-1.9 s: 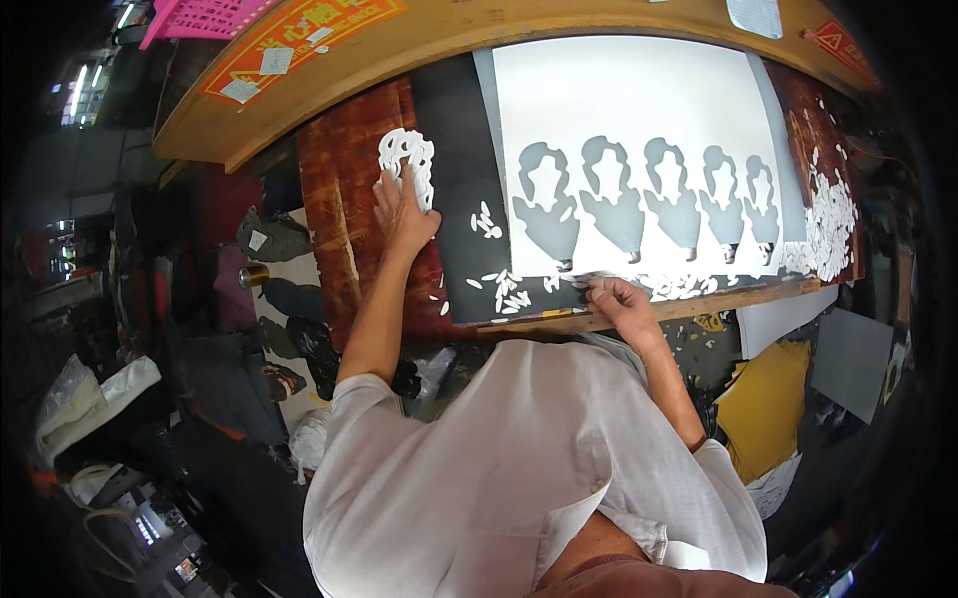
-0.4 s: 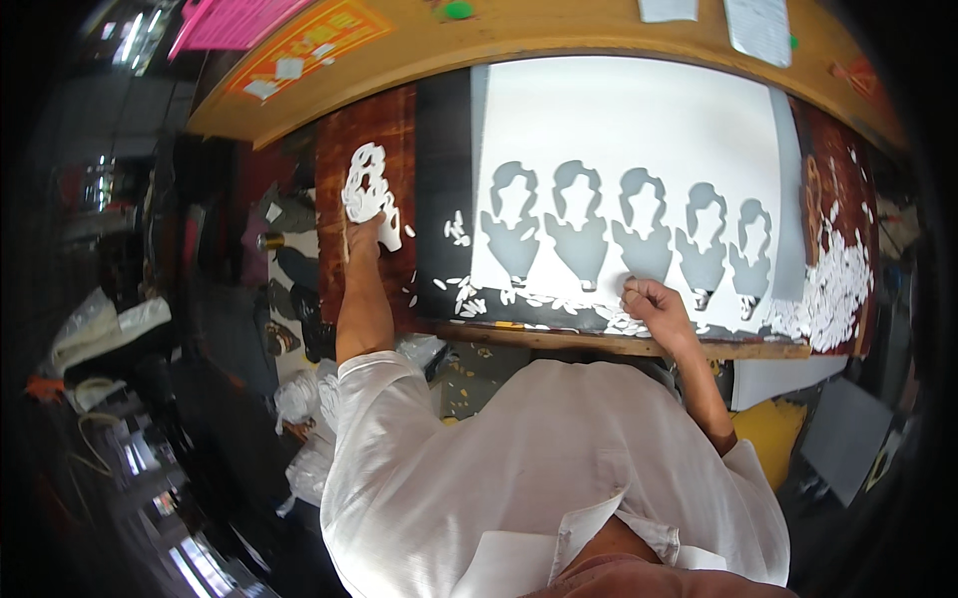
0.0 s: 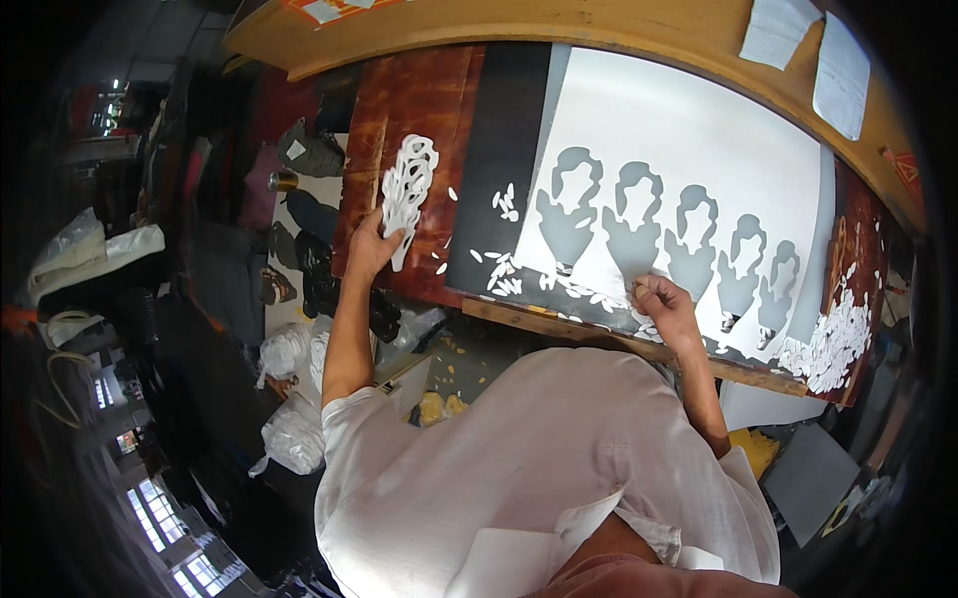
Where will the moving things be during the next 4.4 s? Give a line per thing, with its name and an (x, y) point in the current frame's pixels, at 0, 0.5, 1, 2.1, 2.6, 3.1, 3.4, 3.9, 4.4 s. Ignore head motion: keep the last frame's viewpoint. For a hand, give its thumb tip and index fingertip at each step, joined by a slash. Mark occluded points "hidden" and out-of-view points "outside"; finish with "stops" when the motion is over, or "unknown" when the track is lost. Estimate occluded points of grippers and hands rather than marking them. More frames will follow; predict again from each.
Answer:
stack of white cut-out pieces: (406, 197) (397, 209) (402, 210) (400, 218) stops
large white sheet: (681, 194) (681, 194) (681, 194) (688, 251) (685, 247) (675, 239) (680, 236) (678, 226) (685, 226)
brown cutting die: (838, 257) (838, 257) (838, 257) (838, 257) (838, 257) (838, 257) (838, 257) (832, 249) (793, 260)
left hand: (401, 227)/(387, 203) (393, 212)/(392, 211) (393, 220)/(374, 208) (506, 304)/(490, 294) (524, 276)/(516, 274) (512, 274)/(507, 282) (512, 276)/(507, 283) (515, 276)/(509, 272) (539, 281)/(532, 289)
right hand: (638, 291)/(632, 287) (601, 296)/(596, 292) (657, 300)/(655, 290) (780, 370)/(773, 366) (782, 362)/(777, 362) (823, 298)/(834, 287) (836, 285)/(833, 290) (809, 249)/(823, 236) (789, 255)/(788, 237)

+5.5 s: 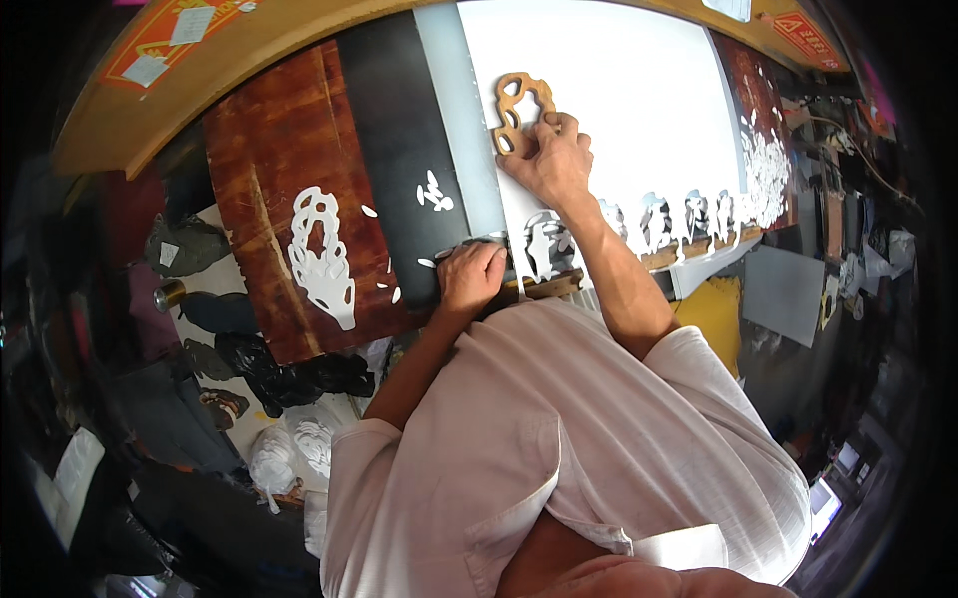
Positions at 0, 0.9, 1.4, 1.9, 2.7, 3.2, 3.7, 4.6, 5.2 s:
brown cutting die: (524, 123) (512, 114) (510, 162) (510, 162) (510, 162) (510, 162) (556, 241) (597, 239) (527, 176)
red-brown sliding press table with mat: (531, 157) (540, 152) (557, 151) (566, 164) (575, 184) (575, 258) (576, 324) (576, 324) (555, 245)
left hand: (502, 252)/(499, 249) (501, 262)/(499, 260) (477, 235)/(475, 232) (471, 224)/(459, 225) (477, 233)/(467, 240) (510, 316)/(510, 312) (540, 362)/(538, 361) (568, 353)/(563, 334) (499, 253)/(486, 227)
right hand: (509, 162)/(529, 148) (503, 168)/(520, 128) (652, 209)/(656, 189) (771, 205)/(779, 191) (638, 223)/(639, 221) (597, 283)/(608, 256) (558, 342)/(563, 309) (587, 327)/(597, 308) (553, 249)/(559, 222)

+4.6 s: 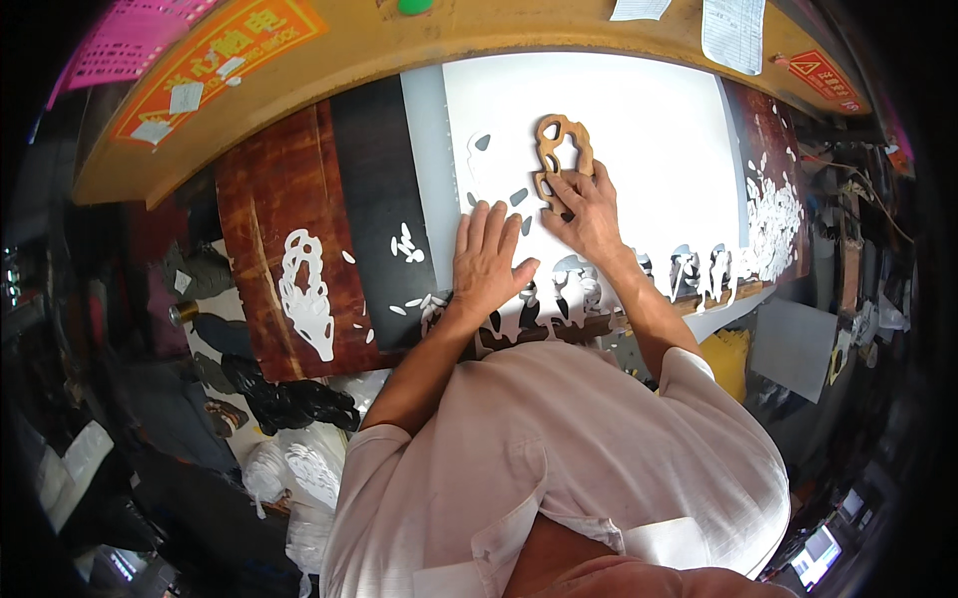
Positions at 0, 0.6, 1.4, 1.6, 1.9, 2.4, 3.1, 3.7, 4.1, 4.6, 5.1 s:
brown cutting die: (564, 164) (483, 103) hidden hidden hidden (486, 123) (588, 146) (576, 162) (602, 163) (580, 145) (567, 149)
white cut-out piece: hidden hidden hidden hidden hidden hidden hidden (383, 190) (362, 264) (353, 266) (406, 284)
red-brown sliding press table with mat: (539, 194) (495, 116) (494, 78) (489, 76) (492, 87) (495, 182) (495, 182) (495, 182) (495, 182) (495, 182) (528, 200)
left hand: (531, 261)/(516, 218) (440, 135)/(424, 104) (441, 111)/(433, 109) (442, 108)/(434, 107) (455, 137)/(447, 137) (466, 161)/(463, 162) (491, 224)/(487, 214) (391, 239)/(404, 248) (366, 305)/(374, 307) (369, 281)/(383, 273) (442, 314)/(438, 302)
right hand: (548, 213)/(554, 178) (488, 109)/(491, 84) (524, 92)/(523, 85) (524, 92)/(525, 88) (539, 120)/(539, 118) (478, 164)/(474, 123) (581, 162)/(578, 125) (581, 161)/(572, 136) (599, 167)/(598, 139) (568, 188)/(570, 154) (570, 192)/(578, 163)

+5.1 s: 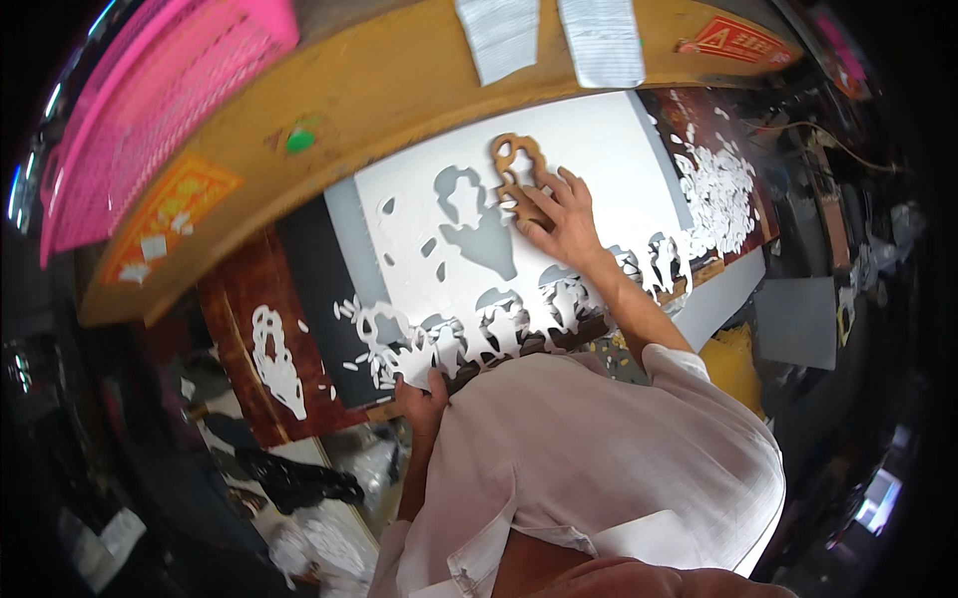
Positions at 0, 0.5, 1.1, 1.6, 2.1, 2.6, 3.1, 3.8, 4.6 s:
brown cutting die: (522, 179) (539, 217) (539, 217) (539, 217) (516, 173) (581, 151) (582, 184) hidden hidden
white cut-out piece: (392, 344) (373, 342) (374, 344) (370, 367) (477, 239) (483, 238) (509, 235) (496, 310) (506, 309)
red-brown sliding press table with mat: (494, 239) (524, 271) (526, 294) (523, 263) (505, 232) (505, 232) (505, 232) (527, 265) (527, 264)
left hand: (431, 367)/(426, 356) (406, 352)/(396, 346) (397, 347)/(394, 346) (395, 362)/(399, 352) (513, 242)/(511, 229) (519, 241)/(518, 229) (532, 251)/(528, 242) (533, 316)/(528, 306) (535, 320)/(531, 315)
right hand: (532, 223)/(535, 192) (677, 193)/(694, 166) (608, 299)/(612, 297) (608, 286)/(610, 280) (527, 216)/(514, 182) (591, 189)/(583, 155) (612, 192)/(613, 168) (683, 215)/(701, 186) (618, 290)/(623, 288)

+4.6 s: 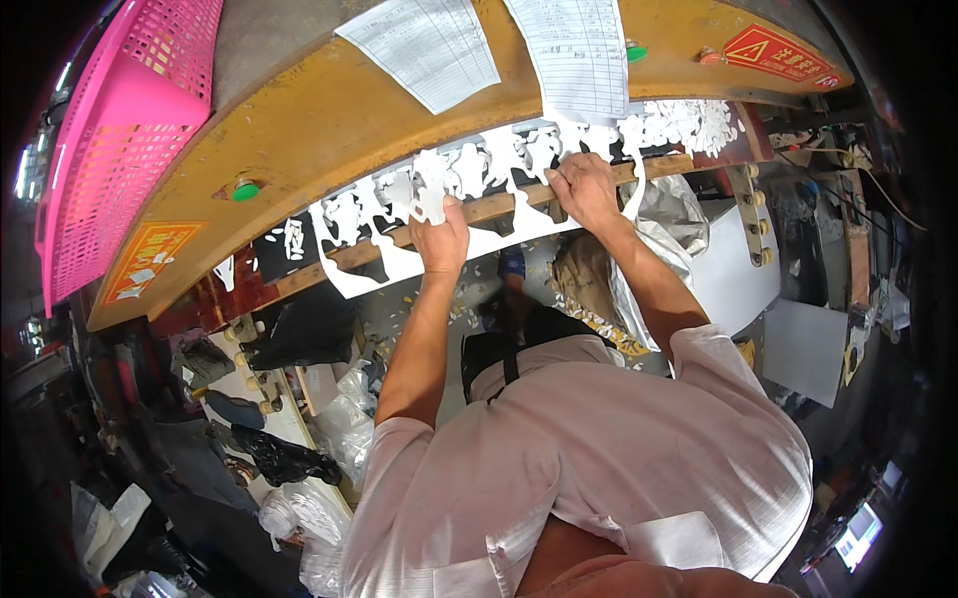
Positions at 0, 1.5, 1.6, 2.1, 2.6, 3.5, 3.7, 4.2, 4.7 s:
brown cutting die: hidden (604, 146) (606, 150) (595, 154) (586, 146) (571, 159) stops
white cut-out piece: (419, 190) (499, 179) (499, 182) (494, 180) (491, 183) (510, 179) (518, 203) (515, 269) (509, 264)
red-brown sliding press table with mat: (472, 172) (477, 221) (477, 221) (477, 221) (477, 221) (481, 218) (487, 217) (471, 234) (509, 226)
left hand: (450, 202)/(452, 202) (521, 205)/(519, 197) (522, 208)/(520, 199) (517, 204)/(515, 194) (510, 201)/(510, 189) (527, 211)/(518, 200) (521, 242)/(504, 240) (508, 293)/(511, 276) (515, 288)/(506, 276)
right hand: (552, 175)/(563, 178) (587, 171)/(599, 143) (588, 176)/(600, 147) (596, 157)/(604, 132) (607, 192)/(615, 150) (662, 181)/(661, 172) (667, 196)/(662, 186) (634, 225)/(668, 183) (633, 262)/(634, 251)

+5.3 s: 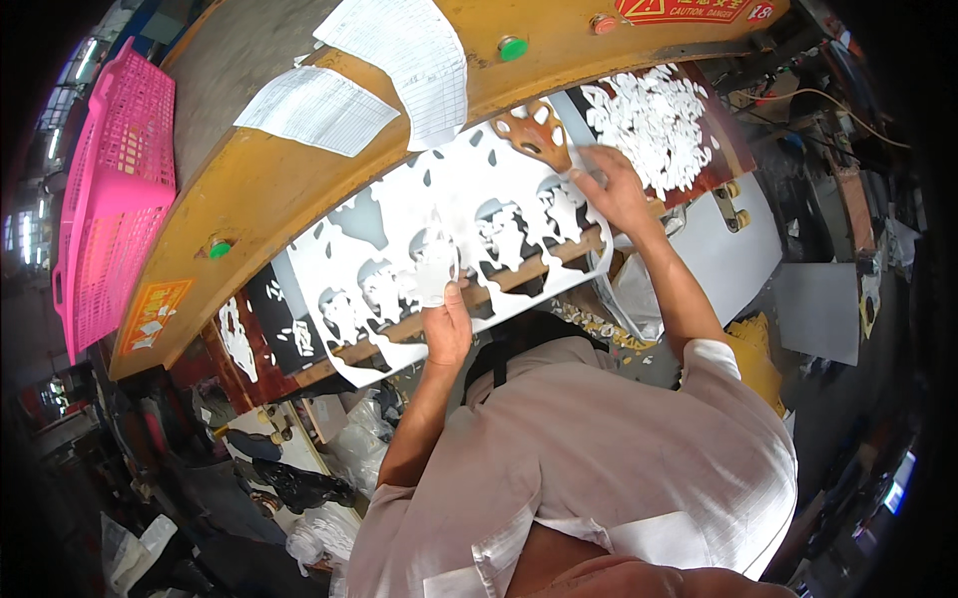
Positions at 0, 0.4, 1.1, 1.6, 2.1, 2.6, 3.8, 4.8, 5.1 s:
brown cutting die: (533, 132) (554, 155) (655, 113) (634, 117) (608, 128) (575, 128) (556, 140) stops
white cut-out piece: (436, 266) (484, 173) (480, 171) (469, 175) (491, 212) (422, 261) (426, 299) (424, 292) (268, 326)
red-brown sliding press table with mat: (449, 224) (448, 244) stops
left hand: (450, 280)/(454, 263) (505, 203)/(508, 199) (494, 200)/(496, 197) (479, 204)/(486, 209) (494, 260)/(491, 234) (435, 281)/(451, 273) (422, 330)/(432, 317) (401, 306)/(403, 296) (263, 341)/(267, 334)
right hand: (574, 177)/(580, 152) (531, 191)/(529, 153) (641, 71)/(621, 78) (650, 101)/(625, 99) (620, 103)/(607, 105) (559, 167)/(556, 146) (475, 191)/(476, 184) (446, 267)/(431, 258) (453, 219)/(449, 220)

